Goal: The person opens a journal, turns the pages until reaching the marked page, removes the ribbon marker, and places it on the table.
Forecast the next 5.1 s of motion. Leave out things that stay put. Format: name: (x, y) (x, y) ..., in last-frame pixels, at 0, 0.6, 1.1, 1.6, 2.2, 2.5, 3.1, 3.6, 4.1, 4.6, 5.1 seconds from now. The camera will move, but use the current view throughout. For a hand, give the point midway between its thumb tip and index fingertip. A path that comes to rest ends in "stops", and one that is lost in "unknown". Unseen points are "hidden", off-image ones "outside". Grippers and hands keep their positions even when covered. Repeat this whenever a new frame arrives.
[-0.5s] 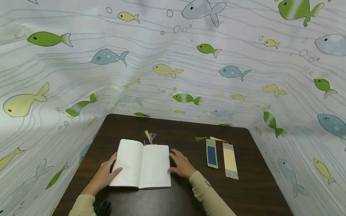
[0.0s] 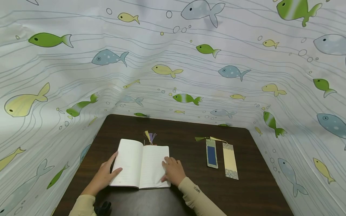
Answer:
right hand: (158, 174) (154, 169) (156, 166) (137, 170) (150, 175) (160, 173) (161, 167) (153, 162) (136, 176) (132, 182) (156, 174)

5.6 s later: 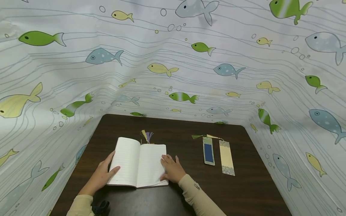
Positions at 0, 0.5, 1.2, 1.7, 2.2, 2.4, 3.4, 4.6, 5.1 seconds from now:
right hand: (157, 171) (157, 166) (134, 172) (137, 177) (158, 171) (158, 171) (138, 170) (147, 165) (146, 164)

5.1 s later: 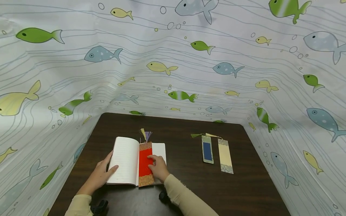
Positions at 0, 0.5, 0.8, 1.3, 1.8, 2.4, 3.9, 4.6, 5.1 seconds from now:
red bookmark with purple tassel: (146, 164) (183, 154) (190, 152) stops
right hand: (145, 163) (182, 153) (190, 153) (174, 153) (157, 170) (153, 163) (156, 171) (145, 164) (128, 185)

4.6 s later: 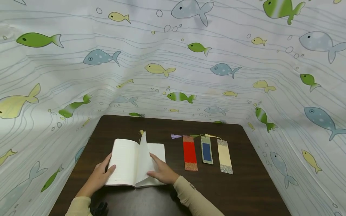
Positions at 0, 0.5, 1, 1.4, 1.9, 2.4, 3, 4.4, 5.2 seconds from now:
right hand: (144, 165) (127, 186) (149, 175) (154, 172) (156, 168) (144, 161) (132, 180) (156, 165) (128, 186)

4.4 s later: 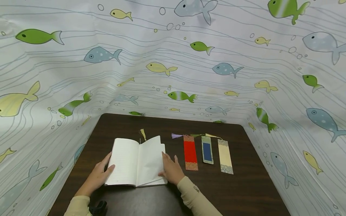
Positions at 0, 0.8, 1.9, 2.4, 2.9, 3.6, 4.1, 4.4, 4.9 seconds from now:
pale green bookmark with yellow tassel: hidden hidden hidden hidden (148, 161) (148, 161) (146, 164) (145, 164) (158, 159)
right hand: (156, 165) (129, 186) (155, 173) (157, 165) (140, 167) (131, 178) (146, 165) (143, 164) (157, 162)

